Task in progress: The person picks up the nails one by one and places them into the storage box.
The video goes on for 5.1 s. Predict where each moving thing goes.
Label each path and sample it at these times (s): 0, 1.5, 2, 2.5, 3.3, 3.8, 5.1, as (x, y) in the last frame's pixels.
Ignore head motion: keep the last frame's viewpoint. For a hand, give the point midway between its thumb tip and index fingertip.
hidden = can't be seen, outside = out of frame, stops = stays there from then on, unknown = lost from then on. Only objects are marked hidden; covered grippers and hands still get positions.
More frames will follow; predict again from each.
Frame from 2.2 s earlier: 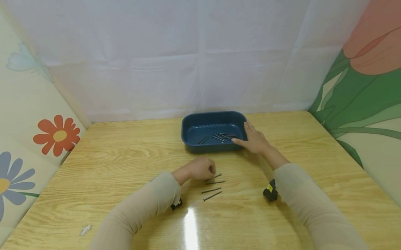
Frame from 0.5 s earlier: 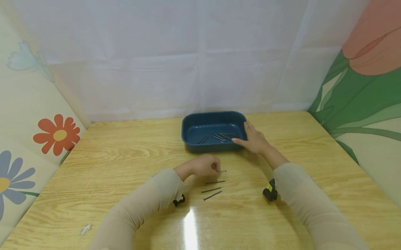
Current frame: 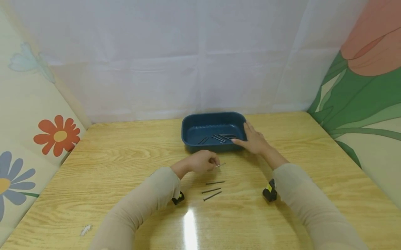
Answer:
dark metal nail: (219, 165) (210, 134) (208, 133) (206, 134) (205, 137) hidden hidden
left hand: (220, 168) (212, 136) (209, 135) stops

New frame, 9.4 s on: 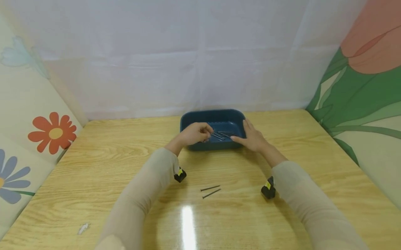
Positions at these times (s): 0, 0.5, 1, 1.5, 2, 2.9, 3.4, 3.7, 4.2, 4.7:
left hand: (215, 134) (212, 128) (211, 132) (211, 135) (211, 136) (212, 126) (212, 124) (213, 129) (214, 142) (216, 158)

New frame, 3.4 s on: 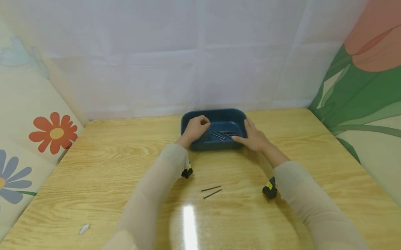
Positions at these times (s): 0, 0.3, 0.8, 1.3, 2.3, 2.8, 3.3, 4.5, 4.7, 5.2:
dark metal nail: (211, 188) (211, 188) (211, 188) (211, 188) (211, 188) (211, 188) (213, 187) (216, 166) (215, 155) (213, 140)
left hand: (213, 124) (213, 128) (215, 141) (217, 158) (214, 180) (213, 186) (212, 189) (219, 168) (220, 158) (217, 141)

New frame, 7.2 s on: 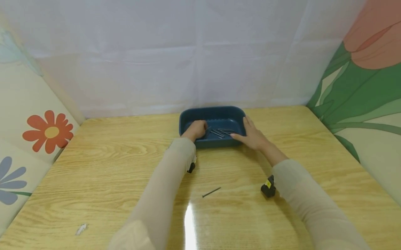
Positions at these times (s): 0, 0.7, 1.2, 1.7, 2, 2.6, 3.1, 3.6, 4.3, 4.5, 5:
left hand: (209, 129) (208, 130) (208, 131) (210, 125) (214, 123) (218, 134) (217, 151) (218, 172) (211, 193) stops

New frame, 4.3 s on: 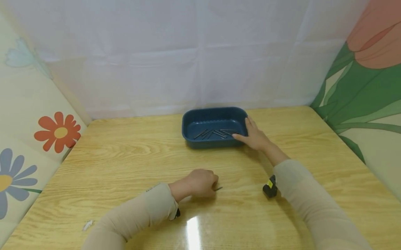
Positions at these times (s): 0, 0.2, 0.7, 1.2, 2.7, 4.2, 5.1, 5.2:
dark metal nail: (216, 190) (216, 190) (217, 193) (219, 191) (213, 143) (208, 129) (206, 132) (206, 132)
left hand: (214, 193) (214, 193) (212, 194) (217, 192) (218, 144) (208, 129) stops

